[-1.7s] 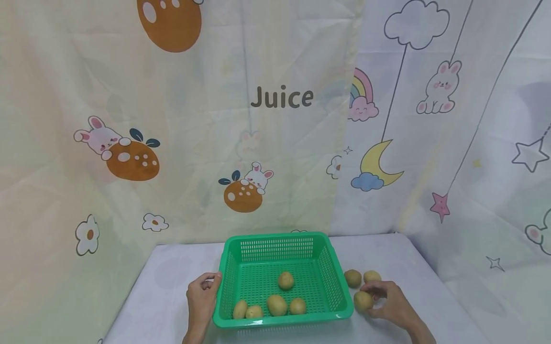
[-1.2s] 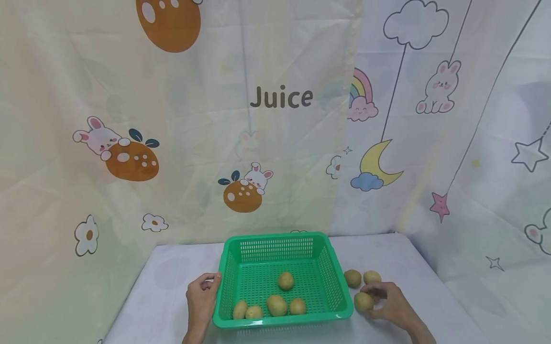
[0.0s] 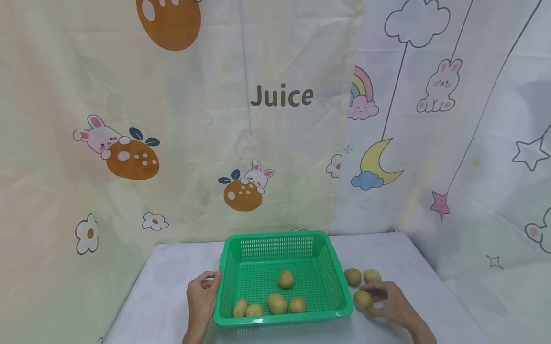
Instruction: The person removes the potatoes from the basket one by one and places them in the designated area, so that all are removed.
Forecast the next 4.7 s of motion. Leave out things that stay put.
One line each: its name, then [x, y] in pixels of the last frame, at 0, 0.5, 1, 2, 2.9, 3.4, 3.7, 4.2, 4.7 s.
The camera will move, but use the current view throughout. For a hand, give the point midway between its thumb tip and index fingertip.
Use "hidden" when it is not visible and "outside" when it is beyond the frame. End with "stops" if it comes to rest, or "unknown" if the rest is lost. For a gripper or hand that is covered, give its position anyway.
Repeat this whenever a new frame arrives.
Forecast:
right hand: [365, 302] [365, 303] [365, 303] [368, 298] [366, 283] [361, 283] [359, 281] [352, 282] [345, 282]

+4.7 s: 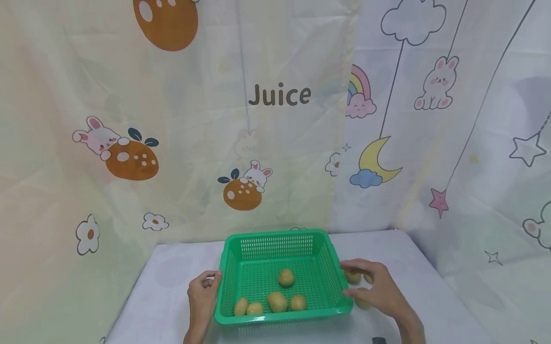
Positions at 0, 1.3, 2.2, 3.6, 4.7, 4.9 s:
right hand: [344, 280] [321, 287] [309, 294] [301, 303] [299, 306] [299, 306]

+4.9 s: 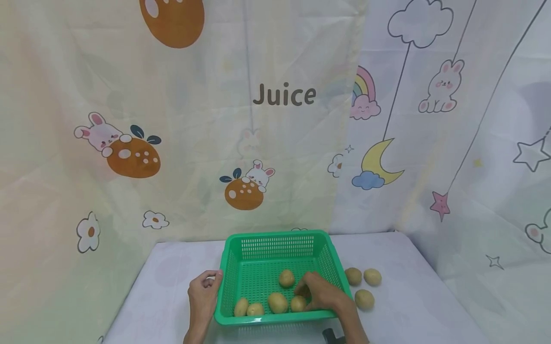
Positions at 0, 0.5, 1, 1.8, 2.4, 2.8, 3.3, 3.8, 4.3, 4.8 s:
yellow potato: [299, 304] [298, 304] [301, 302] [301, 293] [304, 286] [306, 285] [311, 283] [315, 282] [323, 281] [332, 280]
right hand: [300, 307] [299, 309] [300, 307] [302, 298] [304, 293] [306, 289] [311, 286] [316, 286] [323, 285] [333, 284]

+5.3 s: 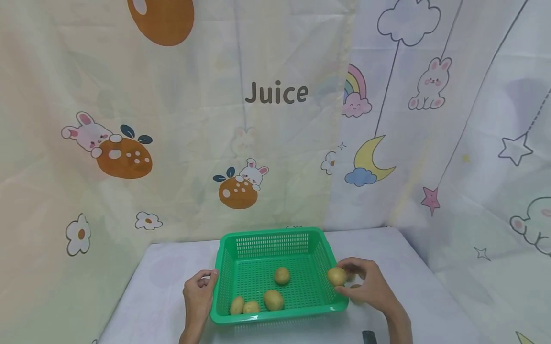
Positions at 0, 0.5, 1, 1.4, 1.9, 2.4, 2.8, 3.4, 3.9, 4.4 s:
yellow potato: [337, 276] [351, 277] [360, 279] [365, 280] [373, 282] [376, 284] [379, 287] [381, 292] stops
right hand: [339, 280] [352, 279] [361, 281] [367, 283] [374, 284] [378, 286] [382, 288] [384, 295] stops

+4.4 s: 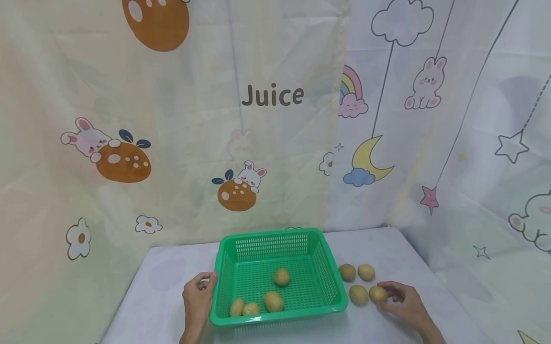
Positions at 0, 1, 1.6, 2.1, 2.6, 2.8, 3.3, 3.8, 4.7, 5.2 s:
right hand: [382, 297] [381, 297] [384, 295] [388, 284] [366, 271] [354, 268] [329, 266] [310, 270] [296, 276] [294, 276]

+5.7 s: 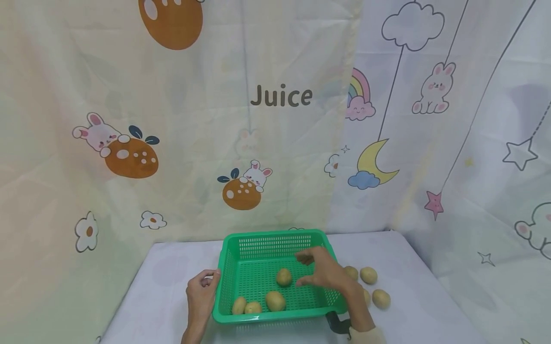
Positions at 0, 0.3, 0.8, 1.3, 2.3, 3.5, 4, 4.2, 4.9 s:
round yellow-brown potato: [284, 277] [284, 277] [284, 277] [284, 277] [284, 277] [283, 277] [286, 274] [286, 270] [290, 260]
right hand: [296, 272] [297, 270] [296, 264] [291, 261] [288, 272] [285, 279] [287, 276] [286, 273] [291, 264]

